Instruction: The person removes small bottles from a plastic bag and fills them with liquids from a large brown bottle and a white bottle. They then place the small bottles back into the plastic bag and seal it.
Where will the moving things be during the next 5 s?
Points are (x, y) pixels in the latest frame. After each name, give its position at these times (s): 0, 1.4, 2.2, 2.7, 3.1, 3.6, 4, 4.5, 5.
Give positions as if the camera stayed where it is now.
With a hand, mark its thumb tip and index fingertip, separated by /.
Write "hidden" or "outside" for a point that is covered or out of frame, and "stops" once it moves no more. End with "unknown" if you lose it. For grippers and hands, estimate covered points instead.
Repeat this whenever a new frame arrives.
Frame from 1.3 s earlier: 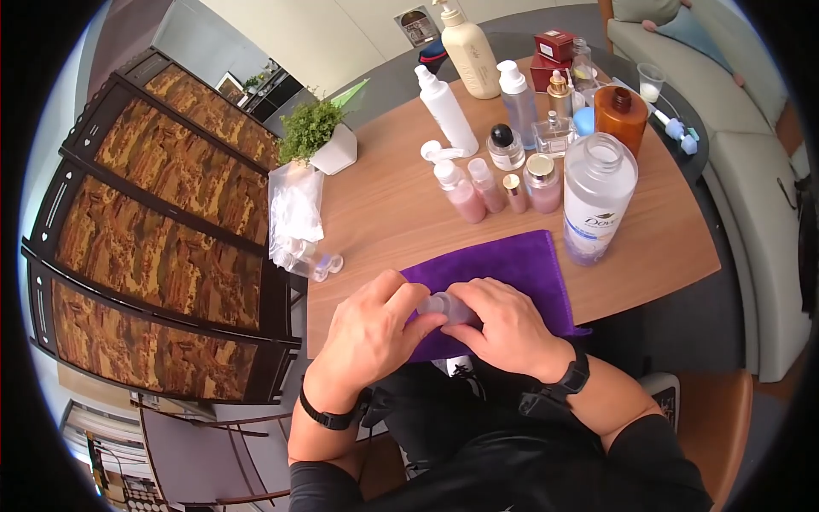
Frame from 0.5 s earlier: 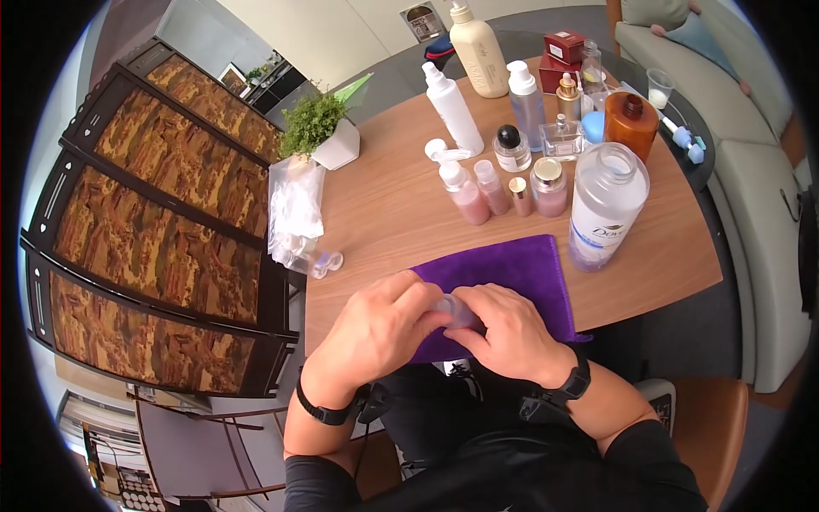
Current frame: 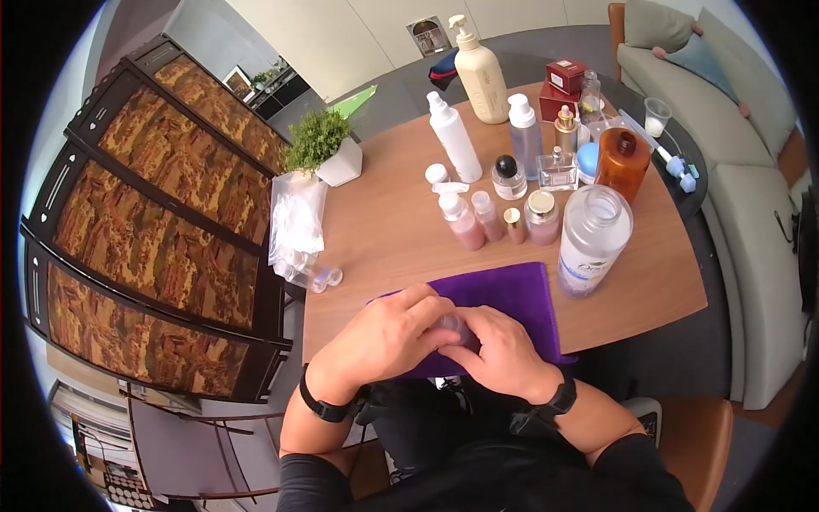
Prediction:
large clear Dove bottle: (591, 243) (591, 243) (591, 243) (591, 243) (591, 243) (591, 243) (590, 249) (565, 283) (501, 304)
small clear capped bottle: (454, 330) (439, 231) stops
small clear spray bottle: (319, 271) (319, 271) (459, 327) (476, 318) (471, 319) (439, 328) (447, 320) stops
white spray nozzle cap: (294, 260) (294, 260) (435, 313) (392, 299) (398, 305) stops
left hand: (449, 344)/(452, 309) (303, 268)/(273, 235) (441, 341)/(430, 289) (392, 308)/(381, 291) (410, 321)/(390, 292) (446, 345)/(422, 309) (450, 340)/(427, 306) (448, 340)/(426, 306) (443, 339)/(418, 305)
right hand: (444, 349)/(452, 315) (446, 348)/(450, 319) (442, 351)/(445, 306) (453, 341)/(458, 306) (450, 340)/(454, 304) (496, 360)/(519, 307) (567, 274)/(622, 197) (522, 312)/(550, 244) (494, 334)/(470, 281)

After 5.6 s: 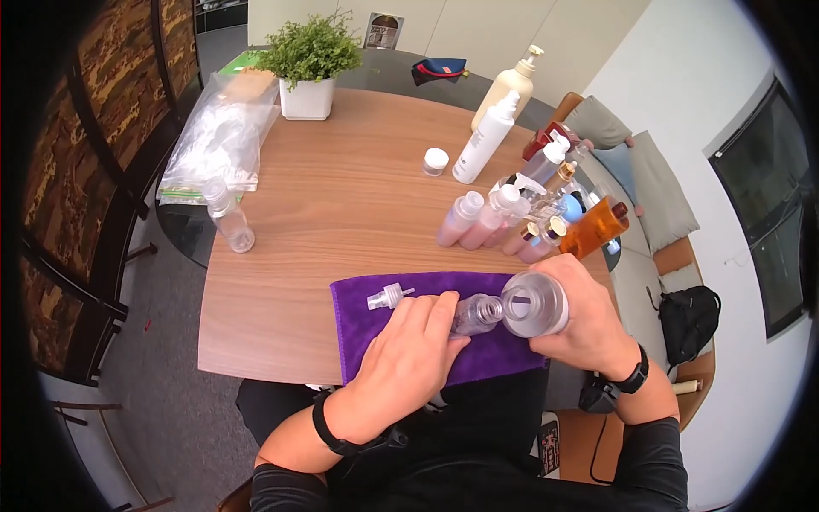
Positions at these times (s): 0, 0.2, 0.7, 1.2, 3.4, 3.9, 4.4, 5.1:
large clear Dove bottle: (537, 303) (539, 302) (545, 301) (550, 299) (558, 296) stops
right hand: (533, 330)/(531, 275) (537, 330)/(532, 274) (547, 327)/(538, 272) (552, 327)/(542, 268) (556, 328)/(540, 259) stops

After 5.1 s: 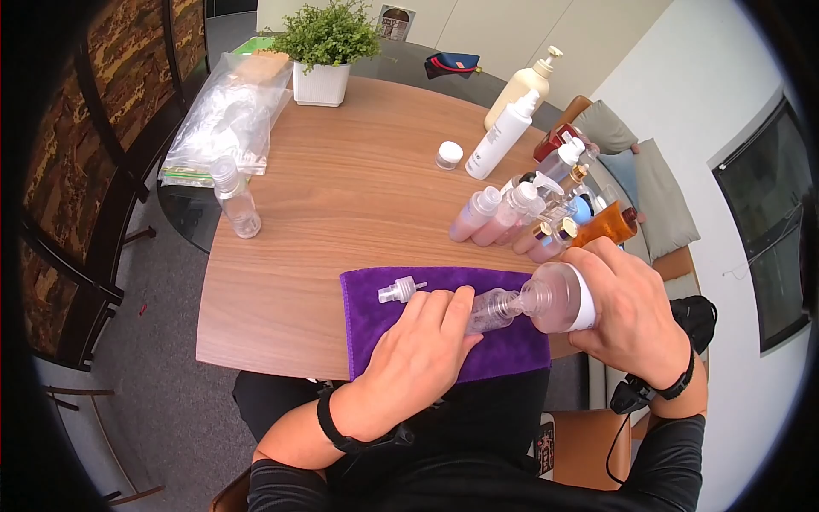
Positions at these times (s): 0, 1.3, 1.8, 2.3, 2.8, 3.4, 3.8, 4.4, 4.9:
large clear Dove bottle: (573, 296) hidden (573, 297) (573, 297) (566, 297) (619, 275) stops
small clear spray bottle: hidden (488, 310) (488, 311) (488, 311) (487, 310) (458, 315) (451, 318) (486, 319) (481, 332)

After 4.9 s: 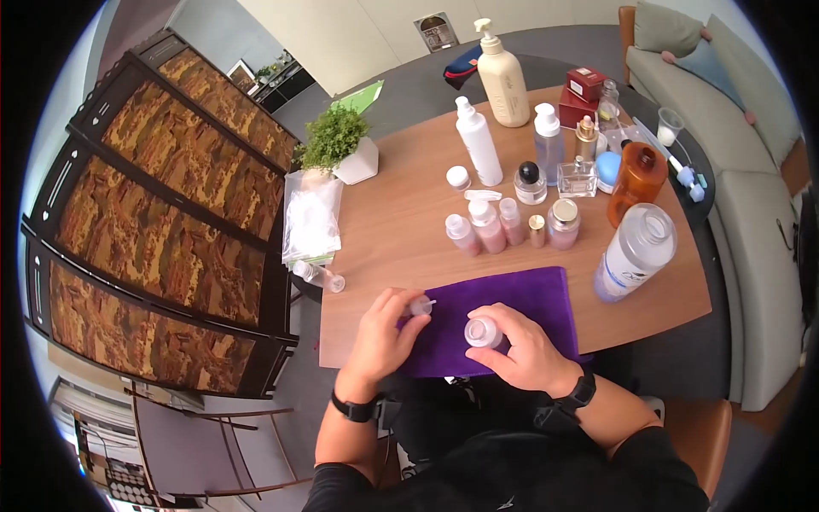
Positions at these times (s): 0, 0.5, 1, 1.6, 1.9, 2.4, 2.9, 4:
small clear spray bottle: (484, 334) (481, 344) (477, 345) (479, 341) (426, 266) (437, 241) stops
white spray nozzle cap: (418, 306) (465, 339) (460, 342) (461, 333) (404, 255) (412, 236) (419, 220) (419, 220)
small clear travel bottle: (325, 279) (325, 279) (325, 279) (325, 279) (325, 279) (325, 279) (325, 279) (509, 327)
small translucent bottle cap: (303, 269) (303, 269) (303, 269) (303, 269) (303, 269) (303, 269) (303, 269) (408, 303)
left hand: (428, 321)/(420, 297) (464, 362)/(468, 333) (454, 359)/(466, 311) (464, 354)/(466, 327) (403, 265)/(410, 247) (421, 245)/(429, 210) (320, 288)/(305, 252) (419, 312)/(407, 290)
right hand: (471, 352)/(474, 313) (469, 362)/(469, 323) (469, 364)/(469, 326) (467, 372)/(463, 320) (470, 356)/(485, 290) (472, 353)/(471, 318) (474, 353)/(470, 332) (480, 348)/(480, 311)

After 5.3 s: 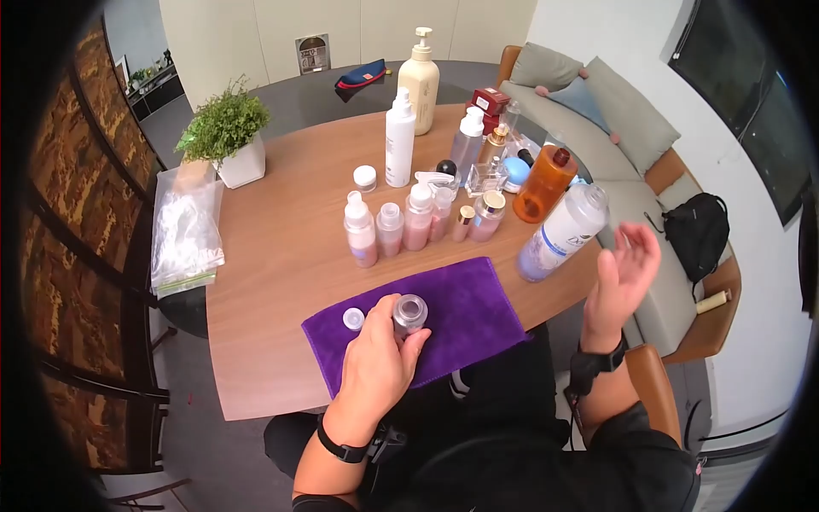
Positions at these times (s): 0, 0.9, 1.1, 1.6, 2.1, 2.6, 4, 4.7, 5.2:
large clear Dove bottle: (563, 234) (502, 274) (478, 282) (473, 283) (480, 279) (488, 274) (496, 268) stops
small clear travel bottle: (408, 316) (428, 313) stops
right hand: (596, 254)/(640, 224) (493, 305)/(485, 243) (482, 308)/(458, 251) (481, 301)/(447, 253) (484, 299)/(446, 249) (488, 300)/(443, 250) (490, 299)/(445, 250) (491, 303)/(438, 248) (491, 300)/(437, 248)

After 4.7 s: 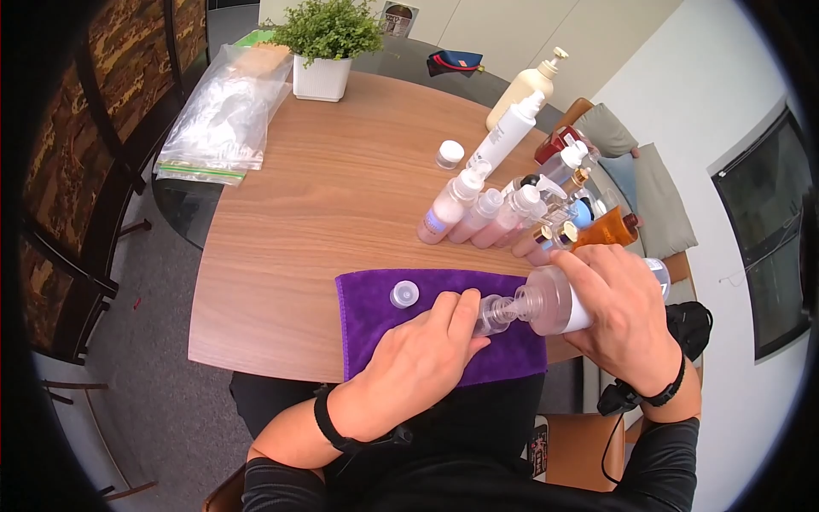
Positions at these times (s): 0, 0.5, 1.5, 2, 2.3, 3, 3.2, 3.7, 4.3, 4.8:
large clear Dove bottle: (585, 293) (588, 293) (594, 289) (597, 287) (600, 282) (602, 275) stops
right hand: (562, 325)/(556, 255) (566, 323)/(556, 255) (578, 306)/(557, 257) (587, 306)/(558, 255) (589, 312)/(557, 254) (577, 285)/(550, 253) (578, 287)/(552, 255) (594, 292)/(550, 250) (575, 284)/(555, 259) (573, 284)/(554, 258)

